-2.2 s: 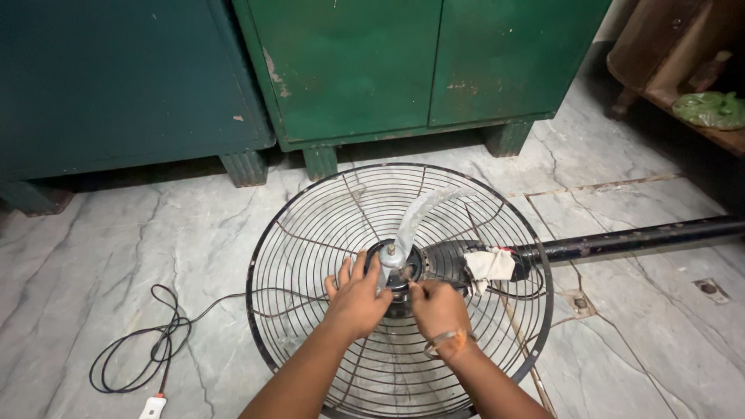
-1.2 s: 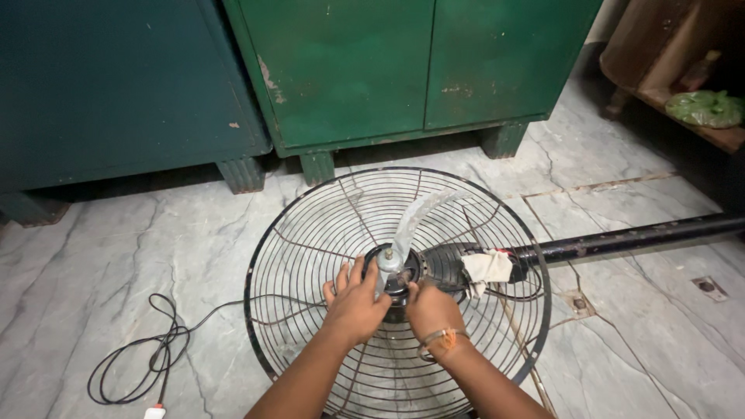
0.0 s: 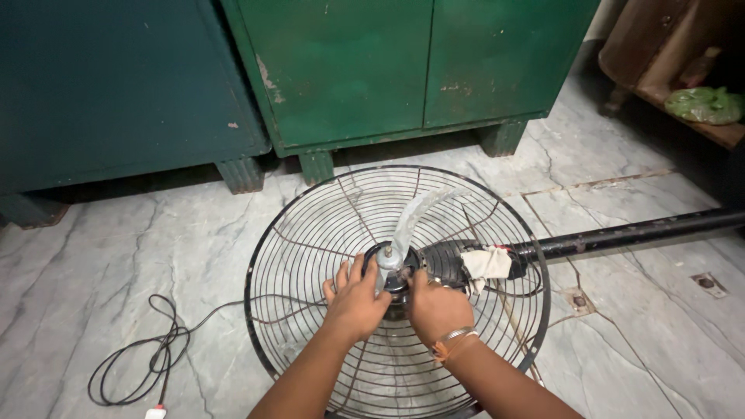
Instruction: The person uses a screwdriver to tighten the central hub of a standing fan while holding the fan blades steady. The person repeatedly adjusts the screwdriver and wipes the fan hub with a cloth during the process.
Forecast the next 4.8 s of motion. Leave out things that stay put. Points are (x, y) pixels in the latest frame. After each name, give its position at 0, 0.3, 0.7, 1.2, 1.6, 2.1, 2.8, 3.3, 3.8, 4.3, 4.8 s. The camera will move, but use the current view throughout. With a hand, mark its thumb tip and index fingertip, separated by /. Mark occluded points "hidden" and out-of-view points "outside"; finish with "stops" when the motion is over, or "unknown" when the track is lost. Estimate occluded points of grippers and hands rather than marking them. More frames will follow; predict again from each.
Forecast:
left hand: (387, 295)/(372, 258) (387, 293)/(372, 256) (387, 293)/(372, 256) (395, 276)/(375, 233) (388, 250)/(390, 242) (389, 257)/(391, 246) stops
right hand: (413, 292)/(422, 288) (413, 286)/(419, 284) (412, 287)/(422, 284) (409, 294)/(421, 284) (428, 302)/(421, 274) (416, 294)/(422, 286) (413, 285)/(421, 294) stops

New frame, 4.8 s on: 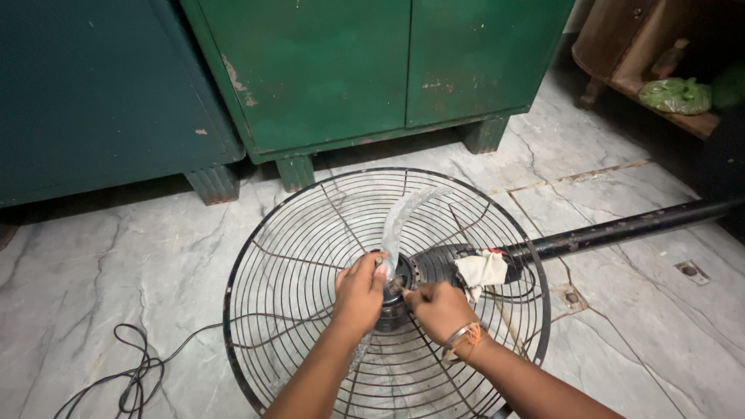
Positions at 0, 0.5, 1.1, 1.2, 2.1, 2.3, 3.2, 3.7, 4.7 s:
right hand: (408, 295)/(420, 312) (406, 292)/(415, 299) (411, 294)/(405, 306) (410, 293)/(404, 310) (404, 292)/(410, 302) (403, 292)/(413, 299) (403, 291)/(408, 302) (402, 292)/(407, 302) (407, 294)/(414, 301)

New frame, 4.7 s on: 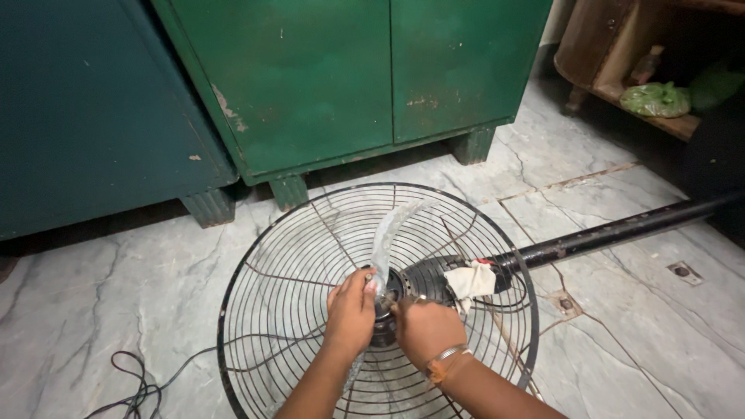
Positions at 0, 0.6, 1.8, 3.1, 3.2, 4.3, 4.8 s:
small screwdriver with yellowish handle: (395, 306) (397, 306) (403, 307) (409, 313) (415, 311) (408, 310) (407, 308)
left hand: (371, 285)/(373, 273) (370, 285)/(374, 273) (371, 283)/(374, 272) (369, 284)/(372, 273) (369, 283)/(373, 272) (374, 281)/(376, 267) (346, 286)/(347, 270)
right hand: (398, 310)/(407, 317) (397, 307)/(398, 315) (400, 311)/(402, 305) (421, 323)/(420, 308) (434, 324)/(431, 314) (410, 319)/(414, 314) (407, 308)/(408, 307)

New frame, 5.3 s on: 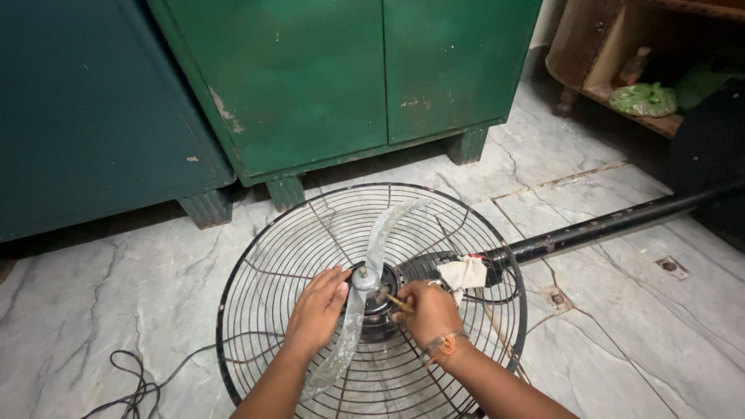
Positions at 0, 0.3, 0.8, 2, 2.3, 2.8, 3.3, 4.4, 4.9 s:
right hand: (396, 319)/(403, 299) (396, 305)/(397, 303) (412, 328)/(412, 311) (413, 313)/(419, 325) (411, 312)/(418, 322) (408, 313)/(413, 318) (410, 320)/(417, 309) (403, 304)/(406, 310) (403, 311)/(406, 303)

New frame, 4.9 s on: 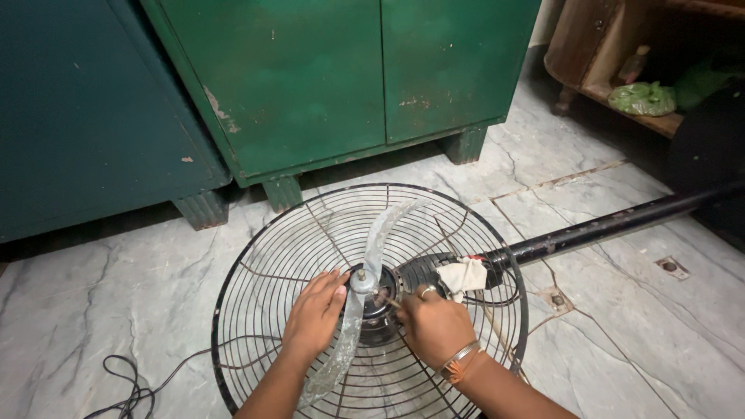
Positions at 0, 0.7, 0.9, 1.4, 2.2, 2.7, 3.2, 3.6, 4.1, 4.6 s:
right hand: (403, 314)/(406, 306) (395, 305)/(402, 317) (394, 306)/(401, 318) (390, 310)/(402, 314) (394, 318)/(403, 310) (393, 304)/(382, 296) (400, 310)/(394, 309) (401, 309)/(392, 314) (402, 309)/(395, 320) (401, 314)/(404, 310)

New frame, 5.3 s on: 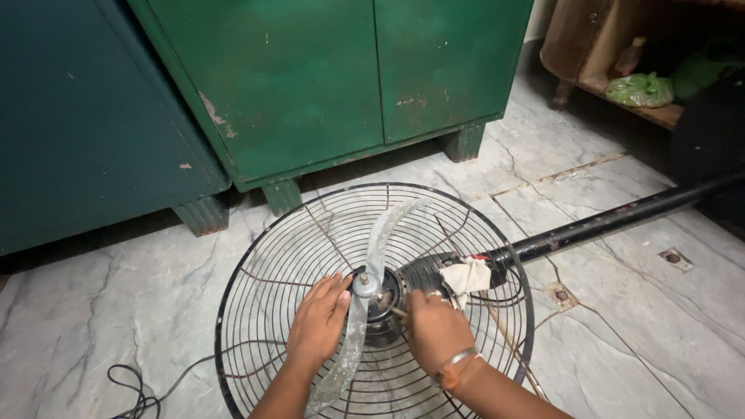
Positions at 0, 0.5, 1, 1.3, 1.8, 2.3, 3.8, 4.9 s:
small screwdriver with yellowish handle: (399, 312) (384, 299) (382, 297) (381, 299) (384, 302) (417, 314) hidden (301, 352)
left hand: (345, 293)/(348, 278) (344, 295)/(346, 278) (344, 295)/(346, 278) (343, 294)/(346, 278) (344, 295)/(347, 279) (345, 295)/(348, 279) (296, 307)/(303, 324) (389, 358)/(400, 340)
right hand: (409, 316)/(415, 308) (378, 301)/(383, 303) (377, 302)/(385, 302) (382, 301)/(387, 301) (385, 306)/(388, 300) (413, 327)/(419, 320) outside/(410, 385) (403, 367)/(403, 357)

